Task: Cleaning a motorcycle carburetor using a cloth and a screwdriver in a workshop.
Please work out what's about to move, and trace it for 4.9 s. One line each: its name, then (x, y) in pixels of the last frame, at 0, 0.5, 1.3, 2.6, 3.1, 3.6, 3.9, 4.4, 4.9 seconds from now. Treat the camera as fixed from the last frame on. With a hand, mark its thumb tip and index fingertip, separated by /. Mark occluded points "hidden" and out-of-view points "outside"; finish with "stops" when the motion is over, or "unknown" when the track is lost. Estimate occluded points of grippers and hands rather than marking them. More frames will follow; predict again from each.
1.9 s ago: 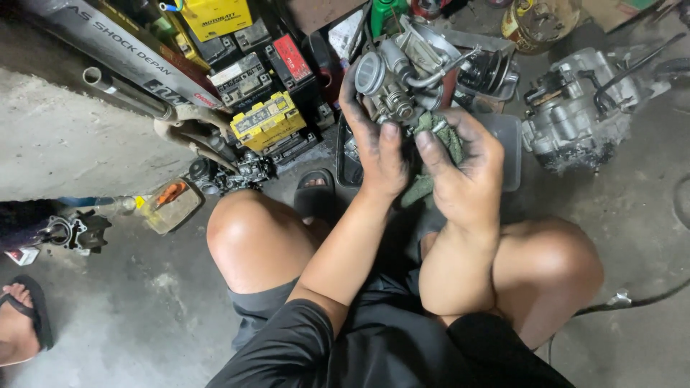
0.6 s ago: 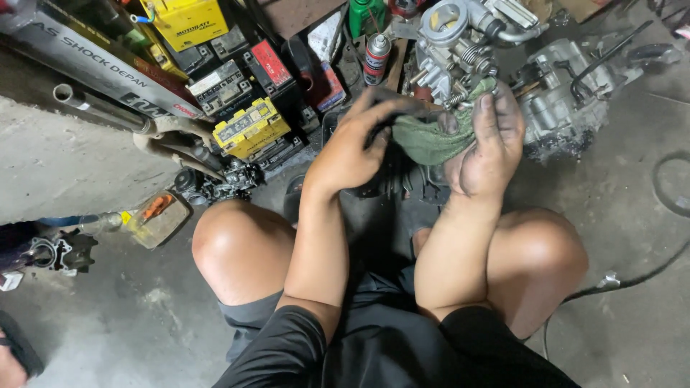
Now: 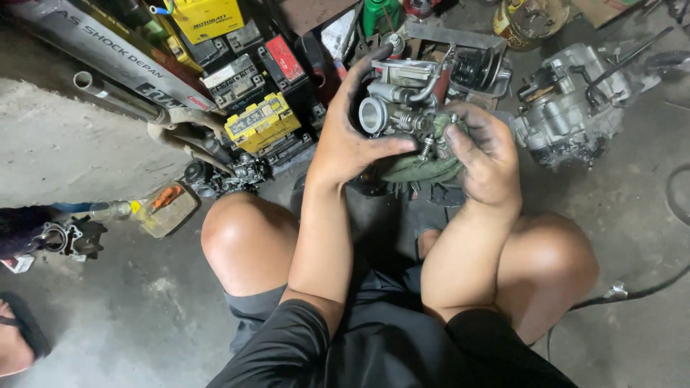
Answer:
silver metal carburetor: (405, 101) (397, 88) (396, 83) (379, 71) (379, 68) (386, 75) (384, 73) (374, 64) (374, 68)
green cloth: (429, 162) (445, 142) (443, 132) (410, 131) (408, 110) (421, 133) (426, 137) (404, 110) (439, 131)
left hand: (417, 150)/(385, 56) (421, 132)/(362, 63) (407, 104)/(358, 70) (335, 78)/(379, 69) (372, 88)/(357, 76) (409, 104)/(339, 69) (408, 101)/(338, 67) (371, 88)/(347, 76) (337, 79)/(370, 66)
right hand: (452, 135)/(446, 113) (490, 113)/(490, 84) (461, 105)/(478, 91) (410, 119)/(422, 104) (413, 126)/(403, 93) (413, 142)/(416, 100) (422, 145)/(423, 105) (405, 143)/(388, 108) (427, 138)/(423, 106)

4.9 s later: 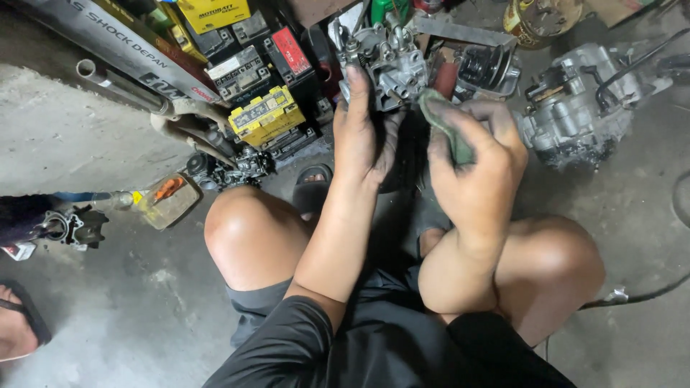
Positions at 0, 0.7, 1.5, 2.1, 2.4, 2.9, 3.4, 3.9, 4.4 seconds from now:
silver metal carburetor: (385, 65) (391, 68) (389, 64) (441, 64) (432, 97) (411, 83) (386, 77) (379, 79) (369, 76)
green cloth: (451, 131) (434, 124) (449, 132) (442, 143) (449, 161) (458, 136) (426, 124) (452, 131) (426, 134)
left hand: (347, 75)/(381, 62) (379, 84)/(367, 71) (342, 74)/(389, 64) (400, 80)/(415, 80) (389, 76)/(414, 73) (365, 69)/(405, 69) (336, 79)/(382, 66) (322, 78)/(374, 51) (312, 74)/(360, 46)
right hand: (438, 138)/(436, 105) (416, 139)/(398, 111) (443, 115)/(447, 90) (453, 115)/(455, 97) (452, 127)/(459, 108) (446, 132)/(466, 112) (411, 132)/(409, 113) (436, 119)/(444, 106) (409, 140)/(406, 119)

